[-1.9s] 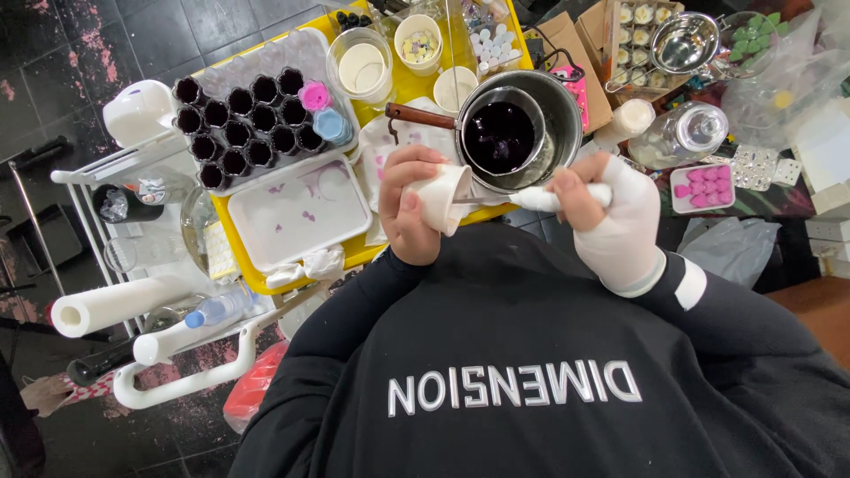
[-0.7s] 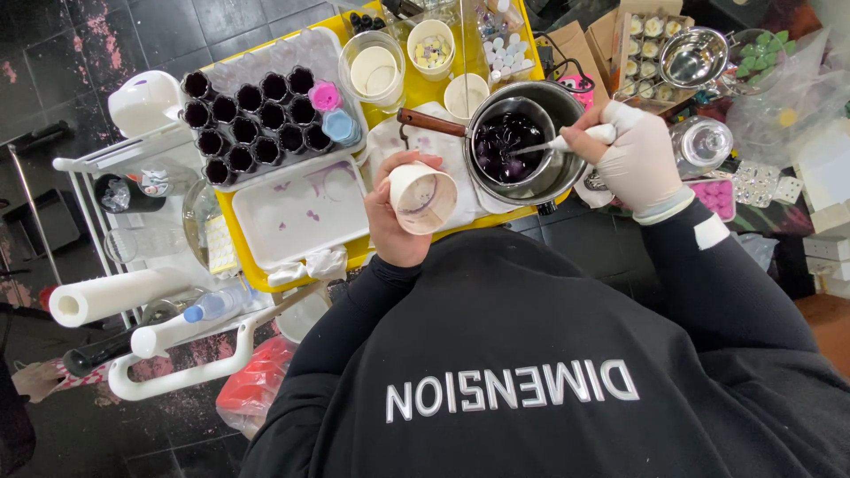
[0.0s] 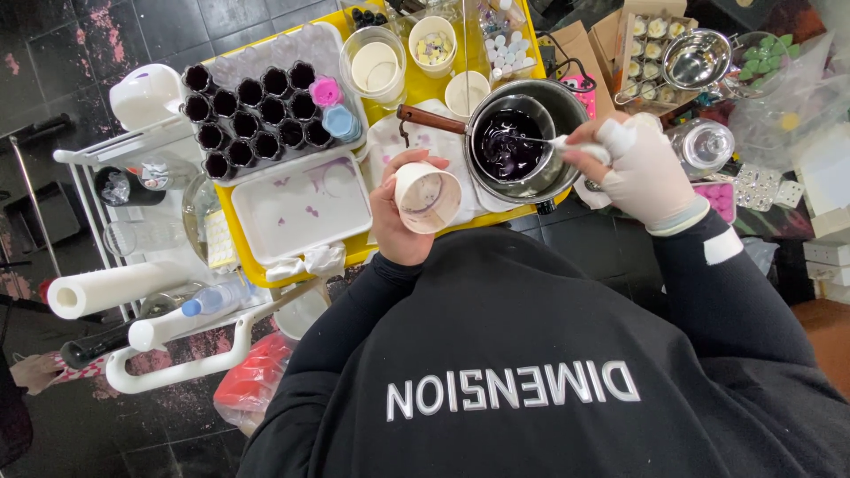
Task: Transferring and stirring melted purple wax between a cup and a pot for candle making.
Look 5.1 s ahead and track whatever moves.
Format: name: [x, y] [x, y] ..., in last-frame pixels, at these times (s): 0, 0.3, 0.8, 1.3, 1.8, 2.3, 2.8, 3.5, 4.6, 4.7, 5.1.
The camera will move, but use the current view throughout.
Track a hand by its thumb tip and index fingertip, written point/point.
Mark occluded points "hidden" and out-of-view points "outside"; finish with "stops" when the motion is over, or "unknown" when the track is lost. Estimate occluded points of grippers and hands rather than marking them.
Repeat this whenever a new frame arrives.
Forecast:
white paper cup with wax residue: [426, 198] [428, 197] [425, 196] [427, 197] [428, 198] [427, 197] [428, 196] [433, 193] [465, 168] [471, 168] [466, 175]
metal spoon with white handle: [560, 145] [561, 152] [564, 148] [566, 157] [564, 153] [563, 148] [567, 153] [617, 146] [525, 207] [517, 206] [508, 211]
left hand: [388, 180]/[421, 154] [389, 179]/[422, 153] [387, 179]/[418, 153] [390, 179]/[420, 154] [391, 180]/[421, 156] [390, 178]/[420, 154] [391, 174]/[424, 154] [394, 169]/[424, 152] [434, 141]/[472, 118] [435, 139]/[478, 119] [432, 139]/[475, 127]
right hand: [564, 160]/[575, 146] [562, 174]/[571, 157] [571, 169]/[582, 156] [573, 178]/[585, 167] [569, 170]/[581, 160] [569, 167]/[583, 159] [571, 174]/[583, 163] [639, 129]/[655, 140] [526, 249]/[540, 238] [517, 256]/[527, 244] [515, 259]/[518, 244]

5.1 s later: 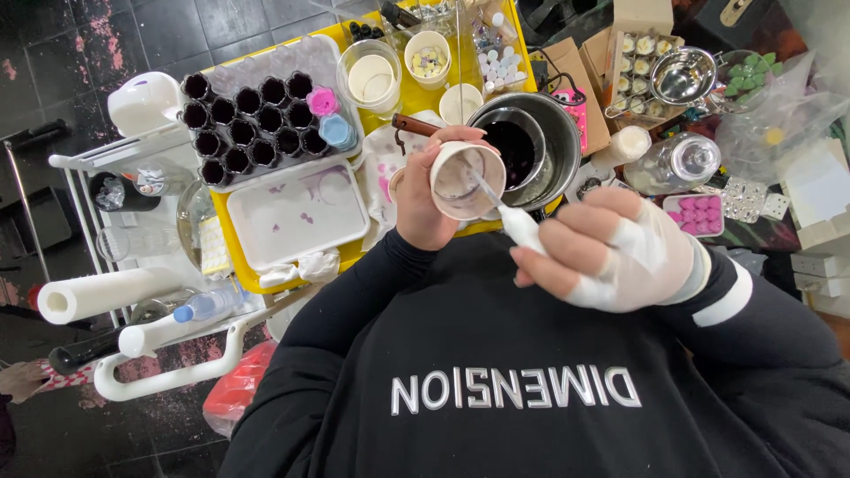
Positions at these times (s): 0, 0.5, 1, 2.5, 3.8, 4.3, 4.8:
white paper cup with wax residue: [466, 181] [465, 187] [463, 190] [469, 185] [441, 200] [456, 216] [431, 207]
metal spoon with white handle: [509, 216] [502, 246] [511, 244] [517, 216] [543, 184] [535, 216] [498, 210]
left hand: [433, 145]/[475, 135] [437, 153]/[473, 146] [438, 154]/[471, 151] [437, 158]/[468, 149] [397, 214]/[415, 170] [427, 164]/[469, 182] [395, 168]/[435, 172]
right hand: [514, 264]/[518, 249] [515, 291]/[516, 277] [522, 292]/[529, 274] [522, 256]/[536, 243] [594, 143]/[595, 163] [550, 228]/[566, 220] [541, 196]/[543, 200]

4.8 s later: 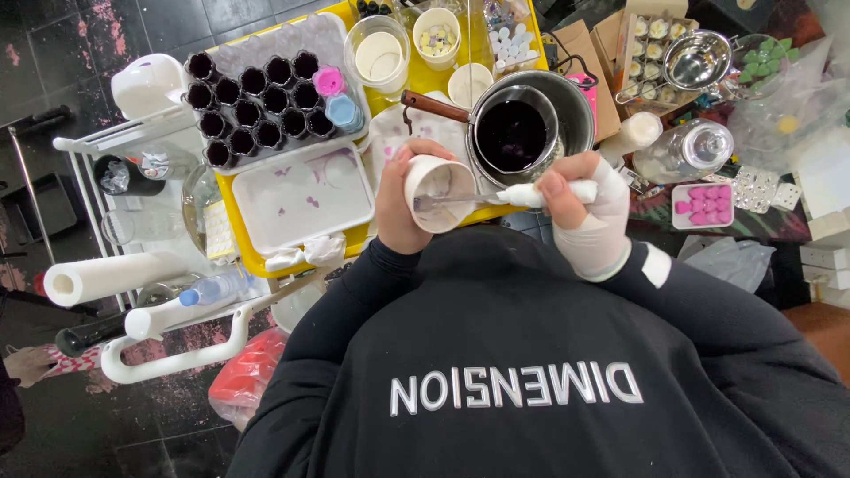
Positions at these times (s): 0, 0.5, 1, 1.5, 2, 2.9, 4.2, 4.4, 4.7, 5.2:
white paper cup with wax residue: [438, 194] [439, 199] [426, 183] [428, 178] [443, 159] [433, 183] [436, 175] [432, 174] [436, 171] [427, 173]
metal spoon with white handle: [506, 197] [530, 204] [538, 195] [544, 204] [567, 186] [512, 185] [514, 200] [543, 177] [514, 184] [526, 176]
left hand: [401, 153]/[442, 157] [399, 148]/[449, 163] [388, 192]/[402, 153] [394, 195]/[405, 150] [424, 181]/[421, 120] [397, 168]/[422, 150] [392, 168]/[421, 141] [378, 164]/[416, 138] [389, 146]/[424, 134] [376, 152]/[415, 137]
right hand: [551, 182]/[553, 186] [563, 205]/[577, 207] [605, 181]/[608, 200] [599, 202]/[613, 199] [623, 187]/[638, 184] [564, 164]/[563, 169] [551, 197]/[562, 194] [595, 172]/[608, 175] [523, 215]/[535, 201] [560, 182]/[574, 182]

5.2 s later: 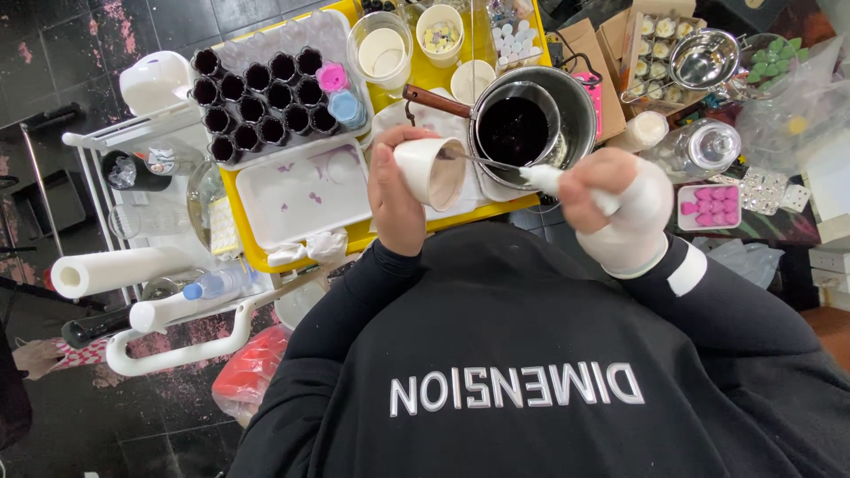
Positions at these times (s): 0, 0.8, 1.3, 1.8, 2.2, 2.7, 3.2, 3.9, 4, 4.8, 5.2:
metal spoon with white handle: [530, 174] [509, 190] [490, 176] [498, 205] [492, 187] [501, 203] [518, 179] [518, 200] [524, 208] [536, 195] [525, 197]
left hand: [378, 150]/[418, 135] [380, 144]/[429, 135] [365, 148]/[417, 136] [391, 142]/[422, 144] [373, 146]/[415, 139] [366, 156]/[406, 136] [370, 182]/[404, 121] [404, 188]/[400, 142] [401, 191]/[396, 142] [436, 228]/[426, 150] [386, 152]/[421, 152]
right hand: [564, 179]/[578, 180] [527, 199]/[548, 195] [533, 163]/[536, 168] [513, 217]/[527, 212] [534, 177]/[541, 181] [516, 220]/[528, 219] [553, 180]/[570, 184] [543, 208]/[562, 207] [562, 206]/[579, 207] [570, 205]/[591, 203] [536, 224]/[564, 216]

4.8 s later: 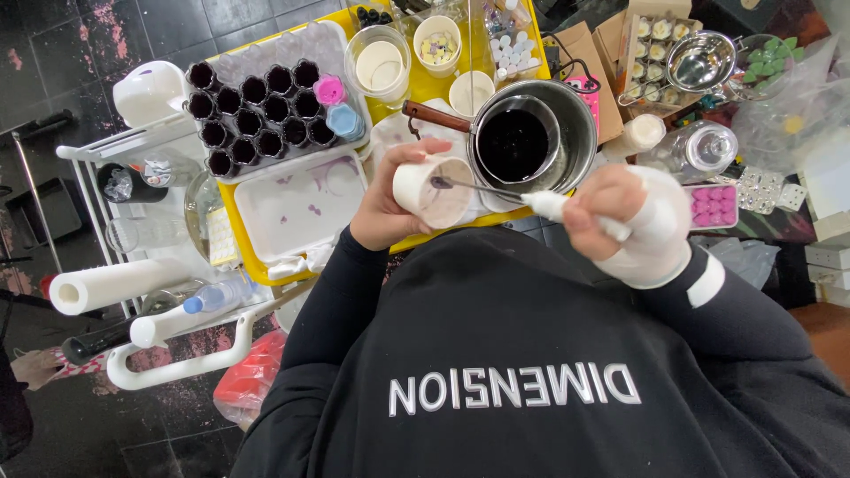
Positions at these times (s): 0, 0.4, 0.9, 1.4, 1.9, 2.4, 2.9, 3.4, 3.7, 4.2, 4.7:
white paper cup with wax residue: [433, 190] [434, 185] [437, 189] [436, 187] [433, 192] [433, 188] [446, 189] [462, 206] [452, 195] [459, 218] [448, 215]
metal spoon with white handle: [533, 200] [522, 203] [503, 220] [511, 202] [520, 189] [497, 204] [541, 190] [523, 193] [516, 191] [538, 199] [506, 208]
left hand: [434, 233]/[423, 156] [382, 158]/[418, 157] [383, 158]/[426, 159] [380, 163]/[424, 158] [367, 163]/[427, 159] [373, 137]/[436, 153] [405, 137]/[451, 158] [452, 163]/[474, 178] [420, 146]/[454, 161] [446, 166]/[471, 193] [437, 163]/[460, 187]
right hand: [567, 210]/[587, 208] [533, 230]/[560, 222] [518, 239]/[538, 232] [535, 207]/[555, 206] [564, 184]/[577, 183] [528, 206]/[540, 206] [566, 196]/[591, 192] [545, 186]/[562, 185] [557, 176]/[564, 180] [560, 212]/[582, 197] [528, 211]/[544, 204]

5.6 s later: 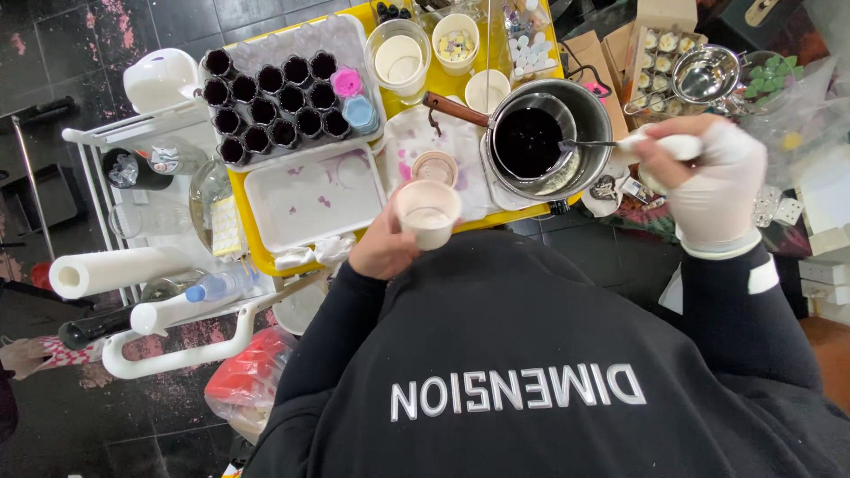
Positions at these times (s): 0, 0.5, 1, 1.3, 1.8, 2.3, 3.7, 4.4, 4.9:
white paper cup with wax residue: [426, 214] [387, 202] [425, 174] [431, 172] [430, 174] [412, 170] stops
metal spoon with white handle: [626, 145] [549, 162] [565, 168] [550, 185] [555, 175] [555, 170] [571, 176] [560, 180] [566, 165]
crumpled white tissue: [294, 258] [294, 258] [294, 258] [294, 258] [294, 258] [294, 258] [270, 256] [248, 223] [269, 233]
left hand: [415, 236]/[430, 181] [408, 225]/[374, 179] [442, 194]/[403, 157] [449, 192]/[417, 154] [446, 199]/[408, 153] [450, 174]/[394, 123] [317, 228]/[288, 233] [266, 213]/[263, 229] [270, 220]/[258, 229]
right hand: [642, 139]/[658, 135] [544, 187]/[554, 171] [559, 193]/[571, 181] [550, 207]/[556, 194] [556, 194]/[563, 179] [554, 188]/[563, 175] [583, 198]/[583, 181] [573, 192]/[575, 180] [578, 175]/[584, 171]

